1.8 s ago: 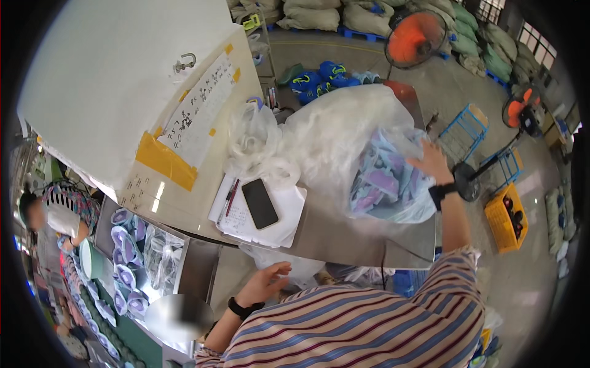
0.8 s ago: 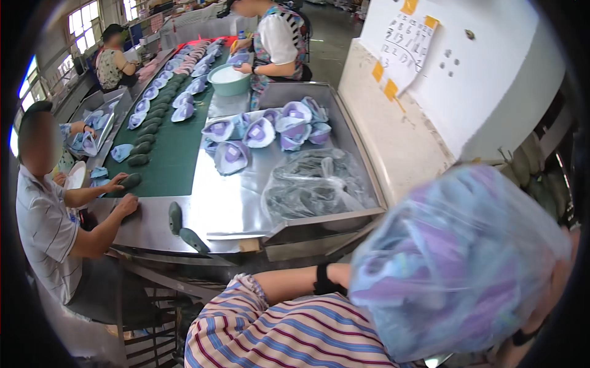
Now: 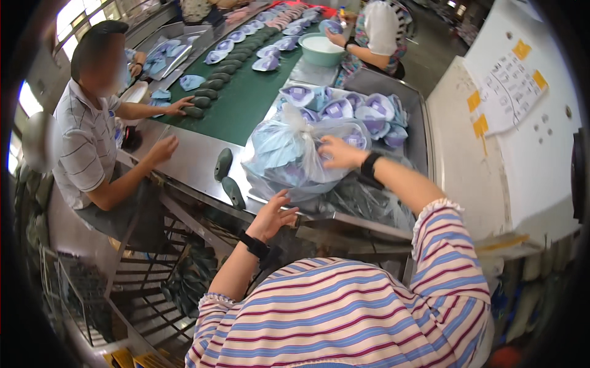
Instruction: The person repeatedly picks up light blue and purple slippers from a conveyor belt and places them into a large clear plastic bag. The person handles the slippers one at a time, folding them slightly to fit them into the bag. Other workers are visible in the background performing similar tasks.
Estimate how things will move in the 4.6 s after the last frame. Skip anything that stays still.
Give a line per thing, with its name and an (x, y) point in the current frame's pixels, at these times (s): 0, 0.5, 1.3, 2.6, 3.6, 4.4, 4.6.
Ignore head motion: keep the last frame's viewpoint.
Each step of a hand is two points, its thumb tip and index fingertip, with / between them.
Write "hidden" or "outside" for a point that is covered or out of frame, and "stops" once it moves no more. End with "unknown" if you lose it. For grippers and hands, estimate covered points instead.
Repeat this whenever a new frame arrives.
clear plastic bag of slipper uppers: (300, 156) (313, 163) (313, 145) (313, 145) (315, 146) (301, 150) (299, 155)
left hand: (279, 199)/(282, 194) (301, 160)/(305, 146) (282, 144)/(284, 140) (250, 117)/(250, 121) (288, 219)/(288, 217) (248, 149)/(228, 134) (242, 147)/(227, 146)
right hand: (324, 162)/(316, 150) (323, 148)/(321, 148) (380, 112)/(382, 124) (349, 137)/(350, 135) (336, 190)/(336, 183) (334, 134)/(330, 117) (322, 126)/(320, 113)

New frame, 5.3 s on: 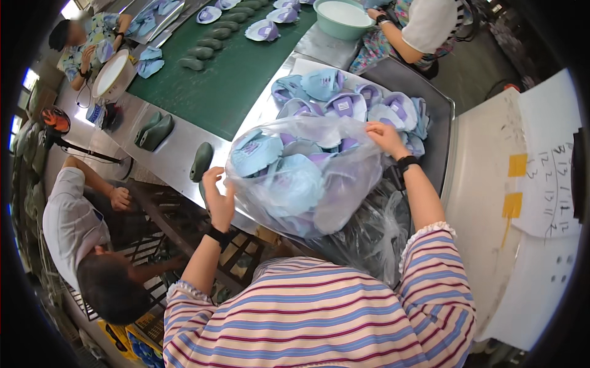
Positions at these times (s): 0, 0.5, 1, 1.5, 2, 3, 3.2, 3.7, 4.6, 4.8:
clear plastic bag of slipper uppers: (304, 177) (308, 181) (300, 187) (300, 187) (298, 195) stops
blue and purple slipper upper: (295, 184) (295, 184) (295, 184) (295, 184) (280, 184) (312, 157) (324, 153) (323, 124) (299, 114) (287, 132)
blue and purple slipper upper: (255, 153) (255, 153) (255, 153) (255, 153) (258, 155) (271, 202) (263, 211) (272, 194) (260, 103) (265, 113)
left hand: (236, 186)/(230, 171) (277, 215)/(278, 209) (247, 221)/(243, 221) (267, 255)/(277, 243) (247, 172)/(243, 147) (277, 176)/(265, 144) (257, 204)/(255, 166) (260, 178)/(255, 162) (249, 122)/(268, 113) (266, 121)/(270, 115)
right hand: (371, 132)/(366, 128) (364, 149)/(365, 136) (371, 167)/(368, 142) (359, 197)/(361, 191) (297, 205)/(294, 168) (334, 140)/(330, 120) (336, 146)/(342, 122) (328, 131)/(325, 125) (324, 116)/(317, 106) (299, 116)/(299, 107)

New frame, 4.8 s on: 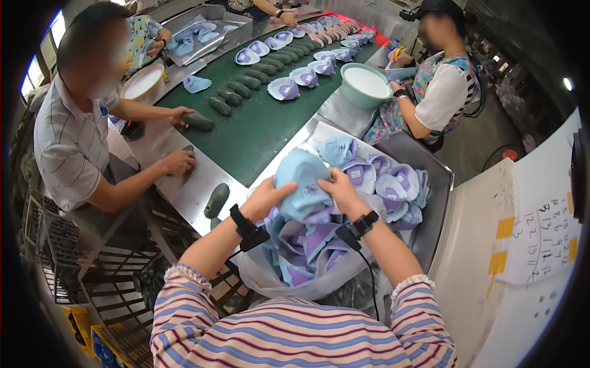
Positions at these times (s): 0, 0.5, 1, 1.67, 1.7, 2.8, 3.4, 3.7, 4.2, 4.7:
blue and purple slipper upper: (307, 191) (272, 125) (273, 132) hidden hidden hidden hidden hidden hidden hidden
blue and purple slipper upper: (295, 173) (258, 120) (261, 154) stops
blue and purple slipper upper: hidden hidden hidden (310, 252) (311, 252) (326, 215) (294, 208) (285, 170) (285, 211) (283, 172)
blue and purple slipper upper: hidden hidden hidden hidden hidden hidden (295, 247) (304, 248) (319, 240) (334, 201)
left hand: (292, 180)/(294, 174) (270, 132)/(259, 123) (289, 248)/(296, 223) (276, 245)/(292, 212) (274, 242)/(290, 211) (290, 203)/(311, 191) (278, 211)/(294, 200) (254, 173)/(268, 170) (312, 184)/(306, 174) (276, 175)/(274, 159)
right hand: (319, 178)/(319, 170) (331, 224)/(329, 218) (320, 239)/(314, 219) (335, 256)/(328, 240) (333, 249)/(329, 234) (344, 200)/(325, 176) (307, 226)/(324, 193) (322, 243)/(329, 241) (343, 226)/(327, 192) (351, 187)/(343, 172)

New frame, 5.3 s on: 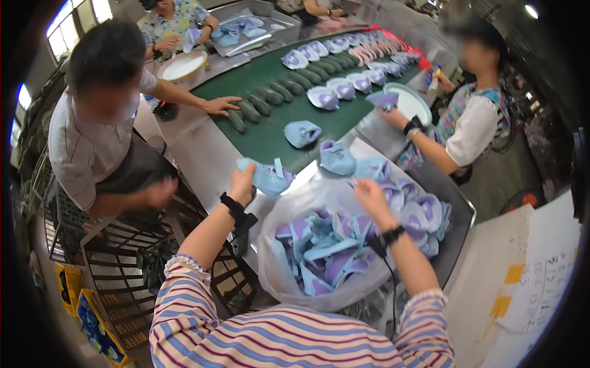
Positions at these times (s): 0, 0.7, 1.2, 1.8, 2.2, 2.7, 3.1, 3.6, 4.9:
blue and purple slipper upper: (267, 177) (304, 140) (304, 140) hidden hidden hidden hidden hidden hidden
blue and purple slipper upper: hidden (342, 262) (346, 265) (369, 258) (420, 255) (399, 249) (388, 232) (399, 255) (377, 228)
blue and purple slipper upper: hidden hidden hidden hidden (338, 255) (351, 259) (338, 257) (320, 245) (293, 217)
left hand: (253, 165)/(254, 165) (317, 248)/(328, 224) (325, 238)/(328, 230) (345, 288)/(361, 278) (335, 269)/(331, 239) (342, 267)/(351, 239) (356, 256)/(364, 234) (291, 223)/(294, 209) (282, 195)/(283, 189)
right hand: (353, 191)/(355, 183) (360, 260)/(360, 242) (358, 284)/(362, 263) (375, 269)/(364, 255) (420, 265)/(420, 257) (411, 257)/(404, 250) (405, 243)/(398, 235) (418, 253)/(407, 248) (400, 233)/(387, 224)

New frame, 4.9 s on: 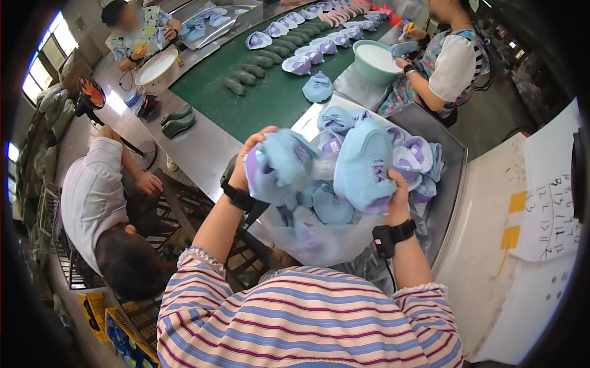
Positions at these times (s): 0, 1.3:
blue and purple slipper upper: (365, 167) (380, 141)
blue and purple slipper upper: (279, 166) (322, 178)
left hand: (266, 146)/(266, 141) (305, 172)/(307, 168)
right hand: (390, 170)/(376, 164) (347, 176)/(327, 172)

